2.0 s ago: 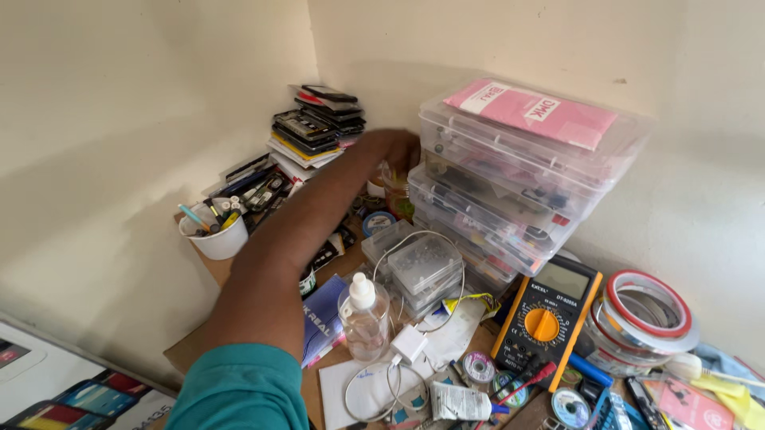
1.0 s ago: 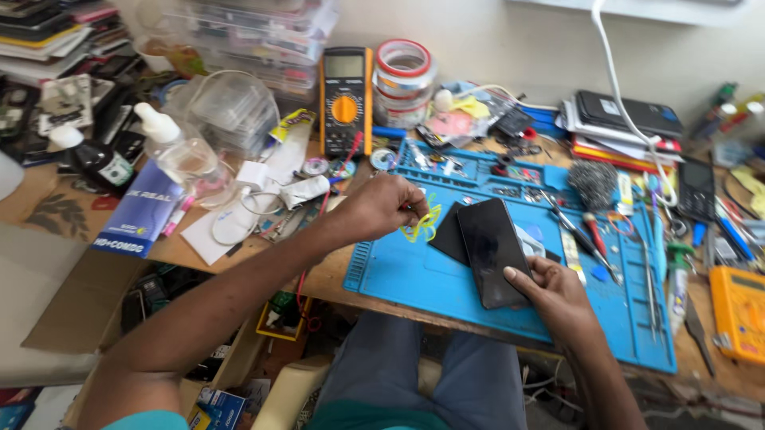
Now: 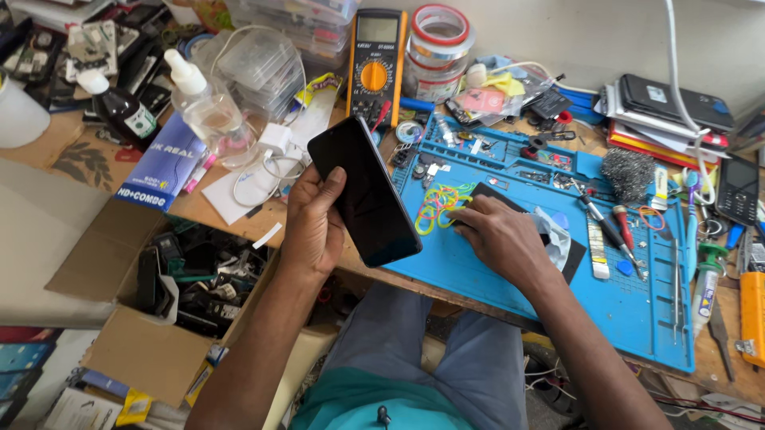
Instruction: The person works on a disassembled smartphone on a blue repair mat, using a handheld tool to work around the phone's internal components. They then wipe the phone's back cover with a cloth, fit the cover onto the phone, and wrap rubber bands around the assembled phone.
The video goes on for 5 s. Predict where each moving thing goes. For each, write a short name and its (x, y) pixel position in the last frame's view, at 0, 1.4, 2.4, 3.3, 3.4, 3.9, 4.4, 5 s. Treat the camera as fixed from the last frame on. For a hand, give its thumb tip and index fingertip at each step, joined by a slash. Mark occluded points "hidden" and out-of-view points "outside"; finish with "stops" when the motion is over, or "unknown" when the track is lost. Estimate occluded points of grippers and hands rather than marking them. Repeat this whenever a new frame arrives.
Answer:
black-screened smartphone with blue-gray back: (365, 191) (436, 281) (445, 284) (442, 291) (441, 291) (435, 292) (459, 292) (500, 265)
yellow rubber band: hidden (478, 230) (493, 219) (479, 224) (478, 225) (585, 210) (503, 231) (575, 224)
left hand: (340, 172)/(346, 153) (435, 246)/(459, 222) (442, 245)/(462, 222) (441, 254)/(465, 230) (442, 254)/(464, 232) (436, 255)/(462, 232) (461, 264)/(481, 243) (499, 254)/(503, 226)
right hand: (461, 231)/(457, 220) (501, 224)/(496, 223) (496, 232)/(503, 223) (479, 240)/(484, 231) (483, 237)/(486, 232) (578, 206)/(575, 206) (513, 234)/(502, 235) (570, 251)/(583, 217)

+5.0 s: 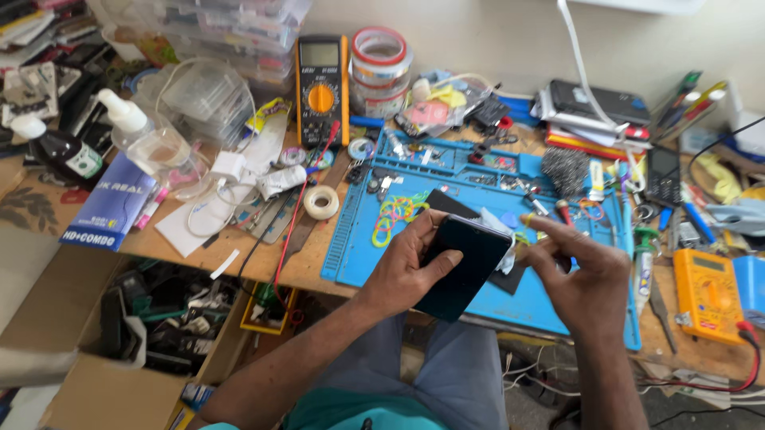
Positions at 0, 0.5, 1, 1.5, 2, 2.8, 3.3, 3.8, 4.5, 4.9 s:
black-screened smartphone with blue-gray back: (461, 268) (473, 238) (463, 195) (471, 198) (416, 138) (428, 178) (465, 267) (453, 232) (430, 218) (404, 205)
yellow rubber band: (525, 220) (485, 232) (458, 198) (468, 196) (432, 211) (450, 263) (517, 261) (454, 232) (429, 216) (402, 205)
left hand: (459, 257)/(460, 229) (471, 235)/(475, 216) (457, 152)/(454, 148) (467, 188)/(466, 175) (408, 131)/(413, 127) (413, 181)/(433, 177) (453, 286)/(447, 263) (450, 234)/(456, 210) (414, 209)/(421, 189) (385, 197)/(406, 177)
right hand: (523, 246)/(531, 213) (473, 252)/(496, 212) (466, 284)/(482, 263) (470, 262)/(464, 269) (470, 334)/(472, 328) (573, 351)/(498, 289) (682, 317)/(509, 251) (568, 274)/(575, 248) (465, 275)/(485, 261) (493, 263)/(510, 247)

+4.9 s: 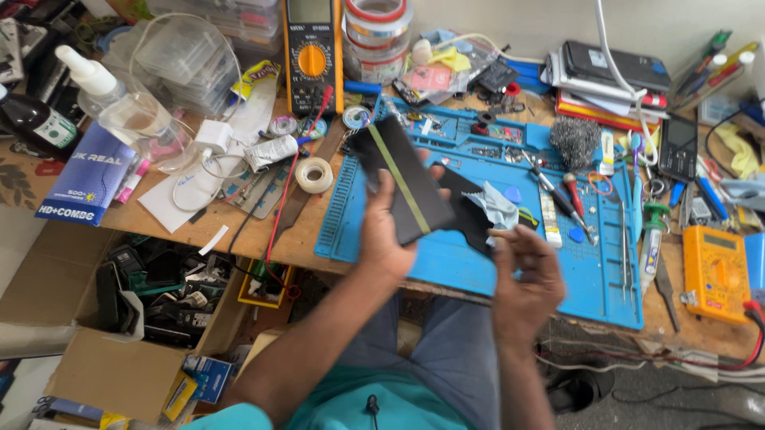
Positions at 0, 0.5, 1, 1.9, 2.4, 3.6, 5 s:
black-screened smartphone with blue-gray back: (402, 179) (330, 192) (313, 217) (463, 208) (451, 201) (393, 121) (451, 234)
yellow rubber band: (399, 179) (329, 191) (312, 217) (459, 205) (447, 209) (385, 116) (450, 242)
yellow rubber band: hidden (424, 191) (444, 189) (493, 183) (476, 189) (428, 197) (491, 256)
left hand: (381, 171)/(404, 149) (330, 195)/(321, 171) (315, 214)/(308, 183) (480, 200)/(472, 178) (461, 154)/(469, 133) (404, 119)/(397, 105) (441, 265)/(439, 209)
right hand: (493, 240)/(511, 224) (432, 194)/(429, 184) (526, 191)/(525, 181) (511, 191)/(516, 181) (504, 230)/(504, 227) (465, 289)/(485, 284) (681, 305)/(493, 225)

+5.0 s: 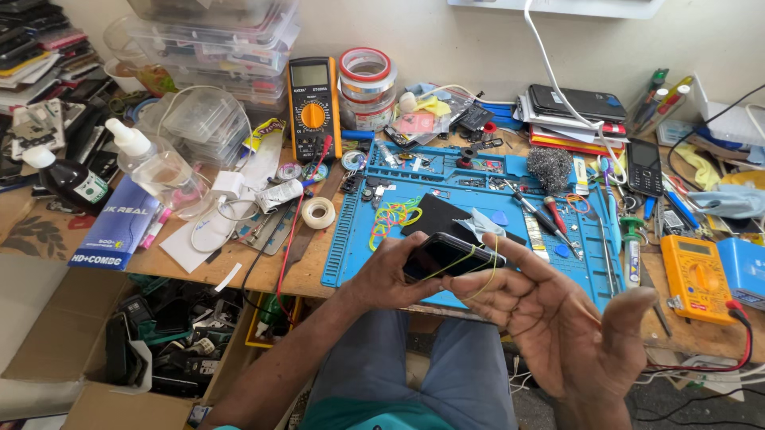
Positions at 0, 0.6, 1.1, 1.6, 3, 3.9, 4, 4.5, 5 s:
black-screened smartphone with blue-gray back: (449, 257) (390, 229) (304, 237) (371, 248) (397, 252) (407, 238) (424, 235) (456, 222) (449, 230)
yellow rubber band: (449, 264) (383, 231) (304, 237) (371, 248) (397, 252) (421, 242) (424, 241) hidden hidden
yellow rubber band: (485, 270) (399, 229) (319, 228) (387, 244) (412, 249) (415, 238) (418, 233) (437, 208) (425, 208)
yellow rubber band: hidden hidden (421, 220) (453, 217) (438, 225) (511, 219) (512, 215) (483, 194) (470, 207)
left hand: (443, 288)/(436, 234) (396, 239)/(401, 207) (252, 236)/(310, 200) (341, 236)/(392, 217) (376, 235)/(425, 226) (391, 218)/(414, 212) (405, 213)/(411, 204) (466, 216)/(451, 201) (481, 210)/(481, 196)
right hand: (651, 293)/(486, 243) (521, 236)/(520, 225) (430, 216)/(427, 207) (461, 215)/(460, 216) (456, 226)/(451, 225) (521, 224)/(516, 223) (529, 216)/(521, 216) (487, 209)/(495, 199) (480, 223)/(480, 207)

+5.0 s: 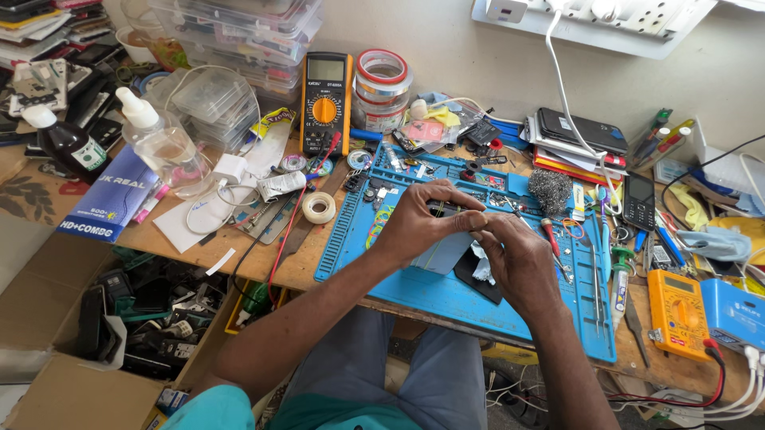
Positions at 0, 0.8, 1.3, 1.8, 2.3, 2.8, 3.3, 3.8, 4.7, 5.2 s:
black-screened smartphone with blue-gray back: (445, 239) (421, 198) (426, 212) (380, 164) (387, 174) (420, 224) (441, 266) (420, 256) (439, 247) (422, 240)
yellow rubber band: hidden (416, 207) (426, 221) (380, 161) (396, 185) (416, 215) (441, 269) (420, 251) (440, 247) (424, 240)
yellow rubber band: (423, 215) (403, 213) (411, 224) (367, 167) (380, 187) (396, 213) (429, 263) (405, 246) (454, 247) (438, 235)
yellow rubber band: (468, 219) (447, 236) (441, 218) (418, 253) (449, 285) (448, 275) (476, 275) (436, 254) (425, 247) (410, 245)
left hand: (479, 223)/(480, 210) (426, 146)/(425, 143) (432, 180)/(420, 160) (395, 168)/(385, 154) (382, 182)/(393, 175) (427, 258)/(415, 211) (428, 300)/(423, 266) (417, 266)/(430, 233) (421, 210)/(425, 179) (391, 208)/(390, 180)
right hand: (475, 236)/(477, 220) (460, 282)/(461, 272) (448, 270)/(441, 269) (444, 370)/(453, 353) (504, 357)/(508, 340) (562, 284)/(440, 254) (600, 272)/(471, 245) (486, 283)/(491, 254) (463, 286)/(460, 261) (460, 296)/(465, 284)

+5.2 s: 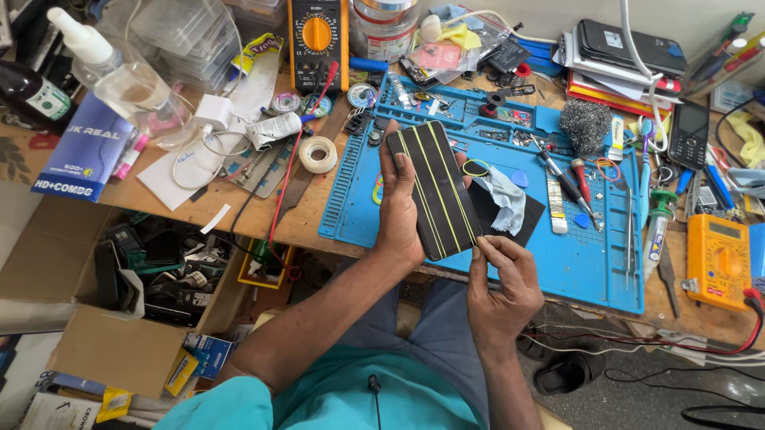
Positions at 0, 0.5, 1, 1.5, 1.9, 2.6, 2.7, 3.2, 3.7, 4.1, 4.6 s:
black-screened smartphone with blue-gray back: (434, 190) (435, 188) (431, 188) (447, 212) (416, 196) (414, 191) (450, 188) (470, 216) (425, 243) (425, 231) (442, 233)
yellow rubber band: (436, 190) (437, 188) (434, 188) (449, 212) (416, 196) (413, 191) (459, 192) hidden hidden hidden hidden
yellow rubber band: (452, 184) (451, 179) (448, 179) (466, 209) (436, 192) (431, 193) (463, 179) hidden hidden hidden hidden
yellow rubber band: (421, 196) (422, 196) (420, 197) (432, 215) (399, 201) (393, 192) (457, 204) hidden hidden hidden hidden
yellow-green rubber band: (476, 167) (476, 167) (476, 167) (476, 167) (476, 167) (530, 138) (558, 124) (515, 197) (521, 205) (526, 212) (532, 220)
left hand: (398, 155)/(397, 122) (383, 158)/(390, 123) (374, 166)/(397, 127) (402, 170)/(428, 144) (367, 152)/(414, 133) (415, 164)/(420, 137) (452, 185)/(461, 156) (464, 224)/(467, 200) (412, 245)/(422, 234) (406, 233)/(416, 225) (427, 234)/(433, 227)
right hand: (475, 249)/(481, 237) (455, 267)/(472, 255) (465, 260)/(483, 245) (482, 228)/(488, 200) (516, 217)/(525, 188) (529, 134)/(532, 129) (559, 135)/(570, 121) (520, 206)/(533, 184) (502, 177)/(502, 165) (470, 156)/(467, 150) (466, 155)/(470, 147)

